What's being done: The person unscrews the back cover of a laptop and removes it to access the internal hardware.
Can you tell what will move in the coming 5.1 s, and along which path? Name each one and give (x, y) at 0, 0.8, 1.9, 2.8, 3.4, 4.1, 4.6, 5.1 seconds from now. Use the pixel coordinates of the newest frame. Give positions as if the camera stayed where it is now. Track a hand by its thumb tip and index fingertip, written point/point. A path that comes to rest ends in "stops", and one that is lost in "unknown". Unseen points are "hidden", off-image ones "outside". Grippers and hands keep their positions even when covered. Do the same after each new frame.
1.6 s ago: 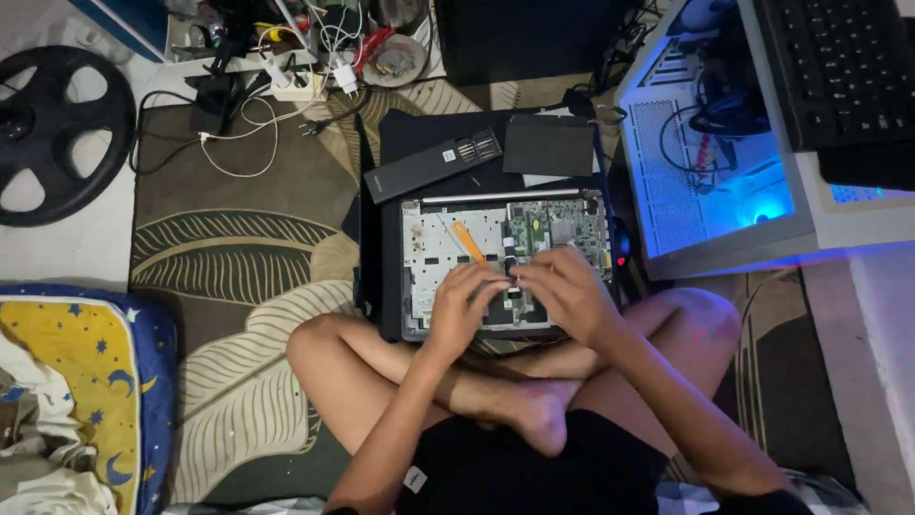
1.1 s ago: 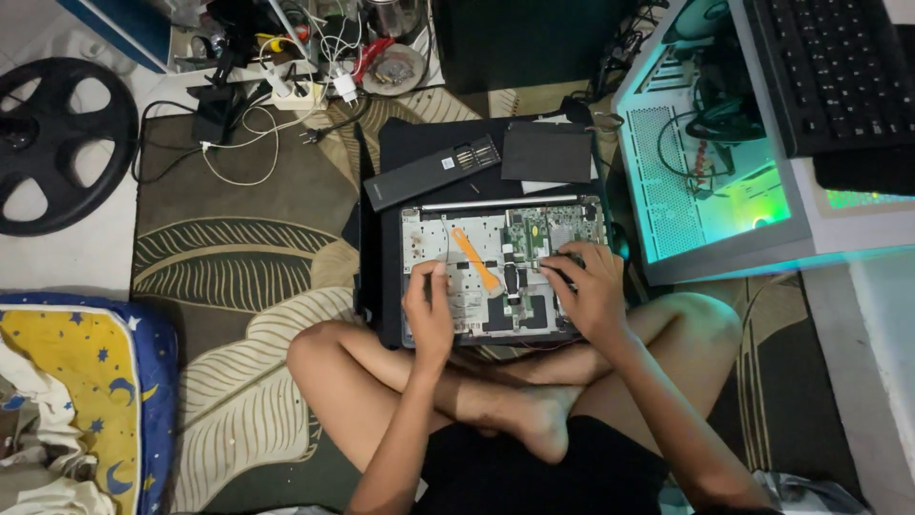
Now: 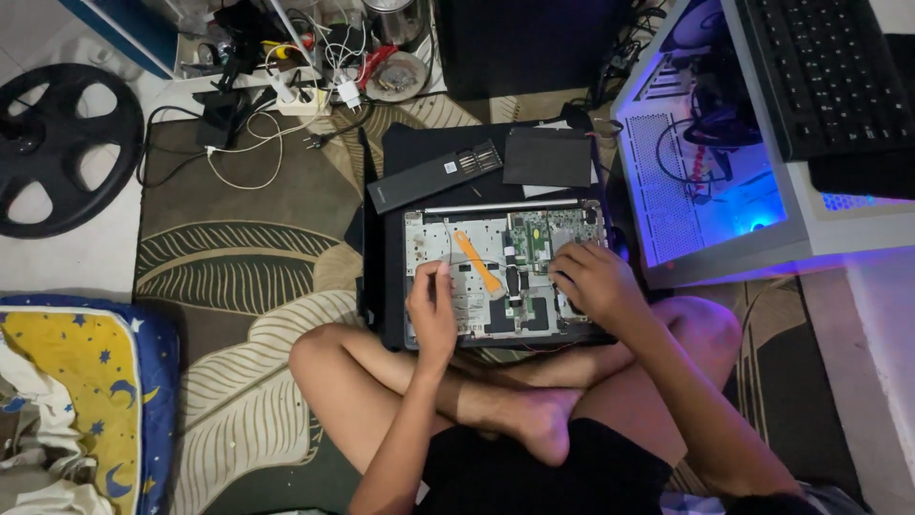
black and white screwdriver: (513, 280) (513, 280) (513, 280) (513, 280) (513, 280) (533, 253) (507, 210) (519, 200)
left hand: (440, 267)/(453, 277) (442, 266)/(455, 277) (441, 266)/(454, 268) (455, 273)/(458, 264) (464, 270)/(472, 266) (499, 281)/(488, 284) (502, 280)/(490, 268) (501, 278)/(485, 273)
right hand: (551, 273)/(558, 273) (555, 271)/(559, 263) (556, 272)/(555, 266) (620, 146)/(627, 142) (555, 242)/(555, 239) (532, 267)/(525, 244) (518, 208)/(510, 190) (536, 208)/(538, 197)

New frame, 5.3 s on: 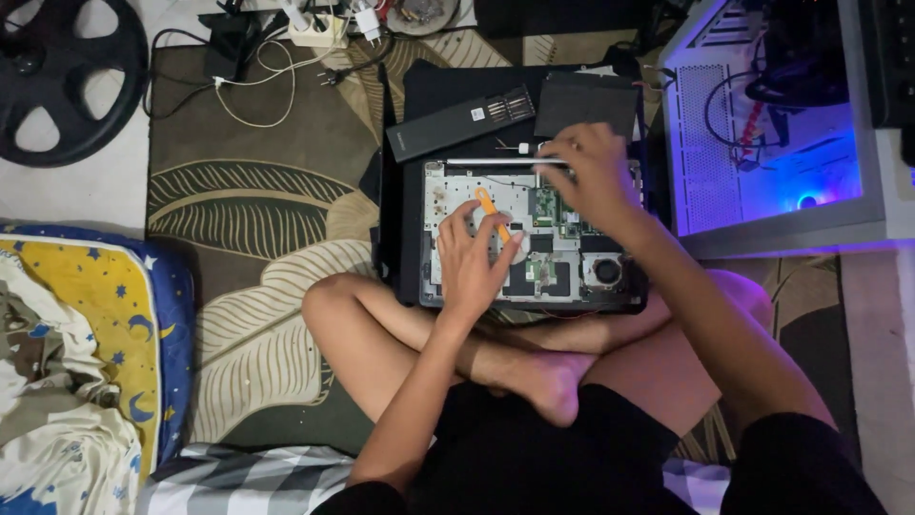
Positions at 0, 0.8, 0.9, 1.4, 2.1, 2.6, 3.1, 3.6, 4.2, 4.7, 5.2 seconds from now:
orange cleaning brush: (492, 212) (492, 212) (492, 212) (492, 212) (491, 222) (426, 194) (615, 177) (641, 169) (678, 157) (663, 306) (572, 243)
left hand: (522, 234)/(505, 222) (515, 236)/(503, 221) (515, 236)/(503, 221) (506, 228)/(500, 215) (446, 273)/(439, 268) (440, 295)/(427, 297) (439, 297)/(435, 299) (491, 240)/(488, 213) (501, 243)/(497, 214) stops
right hand: (539, 168)/(543, 158) (536, 118)/(535, 112) (539, 124)/(538, 118) (533, 142)/(543, 152) (484, 245)/(490, 246) (432, 192)/(435, 186) (604, 176)/(614, 181) (599, 191)/(599, 190) (652, 156)/(654, 163) (620, 299)/(629, 334) (548, 253)/(549, 253)

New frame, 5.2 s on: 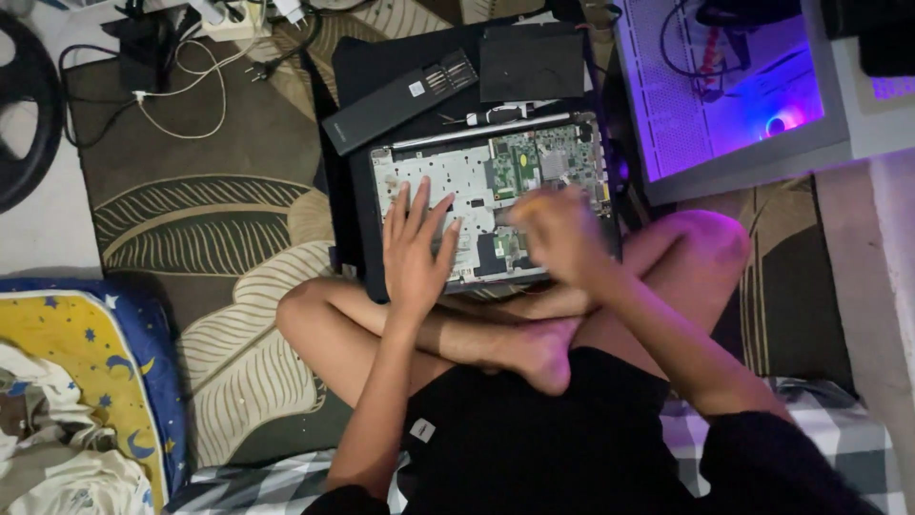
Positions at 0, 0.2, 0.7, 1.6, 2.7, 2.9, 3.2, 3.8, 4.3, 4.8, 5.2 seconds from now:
orange cleaning brush: (532, 209) hidden hidden (433, 198) (449, 124) stops
black and white screwdriver: (499, 114) (499, 114) (499, 114) (499, 114) (499, 114) (499, 114) (504, 109) (572, 127) (589, 131) (611, 167) (614, 165)
left hand: (459, 221)/(453, 197) (457, 221)/(451, 199) (433, 218)/(438, 190) (408, 225)/(419, 195) (421, 223)/(431, 212) (420, 223)/(430, 212) (422, 222)/(430, 213) (440, 218)/(441, 213) (512, 213)/(510, 199) (542, 211)/(552, 214) (543, 207)/(545, 209)
right hand: (515, 221)/(514, 220) (527, 163)/(521, 160) (490, 149)/(490, 155) (439, 203)/(438, 209) (501, 96)/(488, 85) (514, 121)/(535, 102) (529, 108)/(535, 93) (577, 110)/(582, 96) (599, 123)/(619, 91) (609, 161)/(637, 130) (608, 161)/(643, 131)

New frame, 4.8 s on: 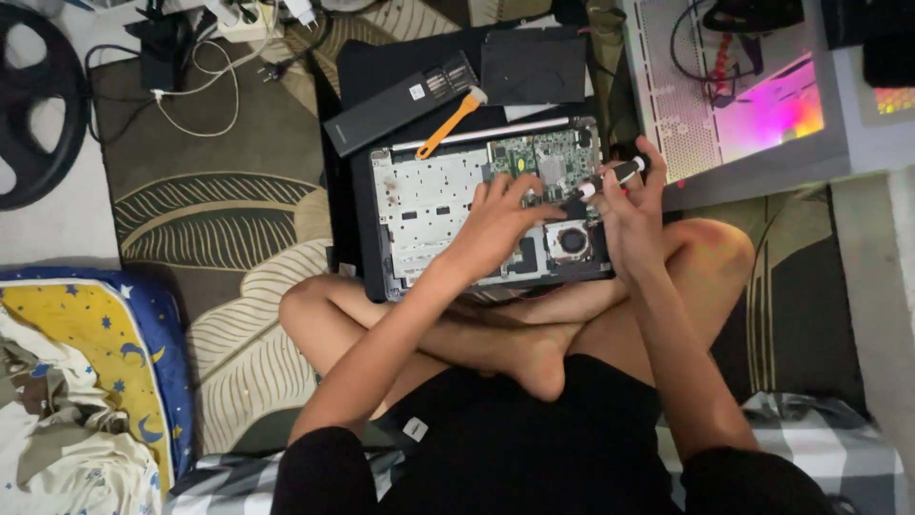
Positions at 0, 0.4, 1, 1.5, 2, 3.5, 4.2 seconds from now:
black and white screwdriver: (612, 177) (615, 176) (616, 178) (618, 178) (608, 178) (566, 128) (549, 135)
left hand: (541, 220)/(551, 222) (542, 216)/(545, 217) (551, 209)/(548, 203) (478, 114)/(480, 118) (486, 113)/(481, 115) (500, 196)/(496, 155) (499, 200)/(497, 161)
right hand: (610, 172)/(641, 141) (611, 172)/(647, 142) (613, 174)/(649, 147) (613, 176)/(656, 145) (597, 179)/(661, 142) (560, 134)/(604, 93) (540, 148)/(571, 111)

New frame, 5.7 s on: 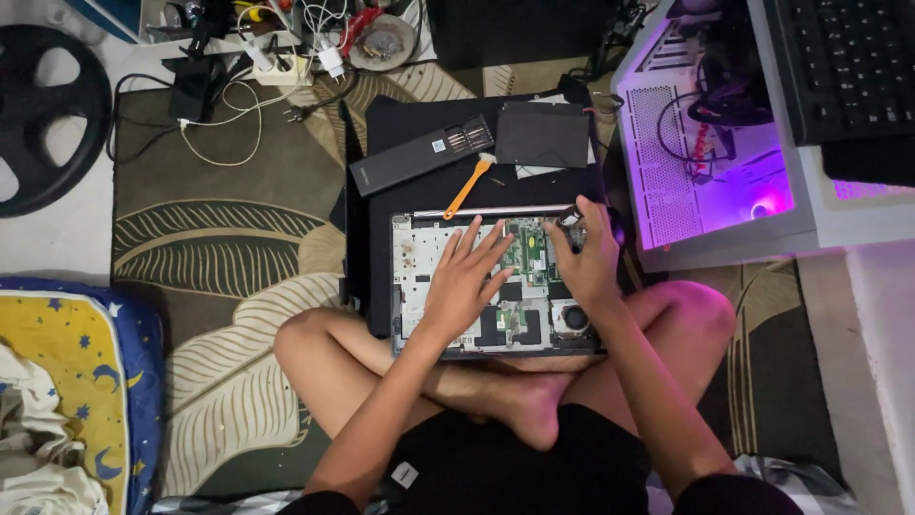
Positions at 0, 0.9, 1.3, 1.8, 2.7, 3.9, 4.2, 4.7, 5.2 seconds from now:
left hand: (512, 268)/(512, 235) (513, 267)/(512, 235) (512, 268)/(512, 236) (513, 267)/(511, 236) (512, 267)/(510, 236) (498, 270)/(502, 244) (402, 375)/(398, 375) (423, 400)/(420, 356) (420, 375)/(401, 361)
right hand: (547, 228)/(582, 196) (549, 226)/(577, 196) (551, 221)/(591, 189) (552, 228)/(589, 195) (561, 227)/(599, 195) (559, 223)/(605, 194) (552, 225)/(597, 195) (546, 223)/(591, 190) (547, 222)/(591, 191)

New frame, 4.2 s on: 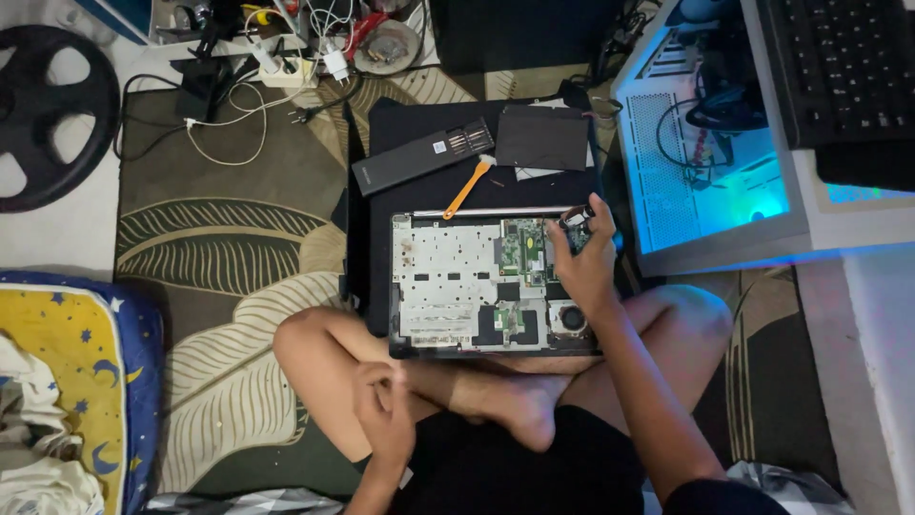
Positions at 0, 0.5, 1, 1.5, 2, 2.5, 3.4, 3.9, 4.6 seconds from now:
black and white screwdriver: (576, 217) (573, 219) (574, 218) (575, 217) (571, 220) (573, 220) (581, 218) (584, 216) (609, 204)
left hand: (401, 376)/(398, 377) (422, 404)/(420, 360) (419, 378)/(401, 364) (432, 413)/(428, 361) (444, 407)/(462, 350) (451, 415)/(464, 353) (506, 273)/(512, 241) (512, 270)/(516, 243) (531, 253)/(526, 233)
right hand: (553, 231)/(598, 201) (547, 229)/(591, 196) (548, 228)/(591, 197) (549, 229)/(596, 200) (549, 230)/(588, 204) (557, 233)/(587, 202) (558, 229)/(600, 198) (564, 227)/(609, 195) (582, 217)/(641, 185)

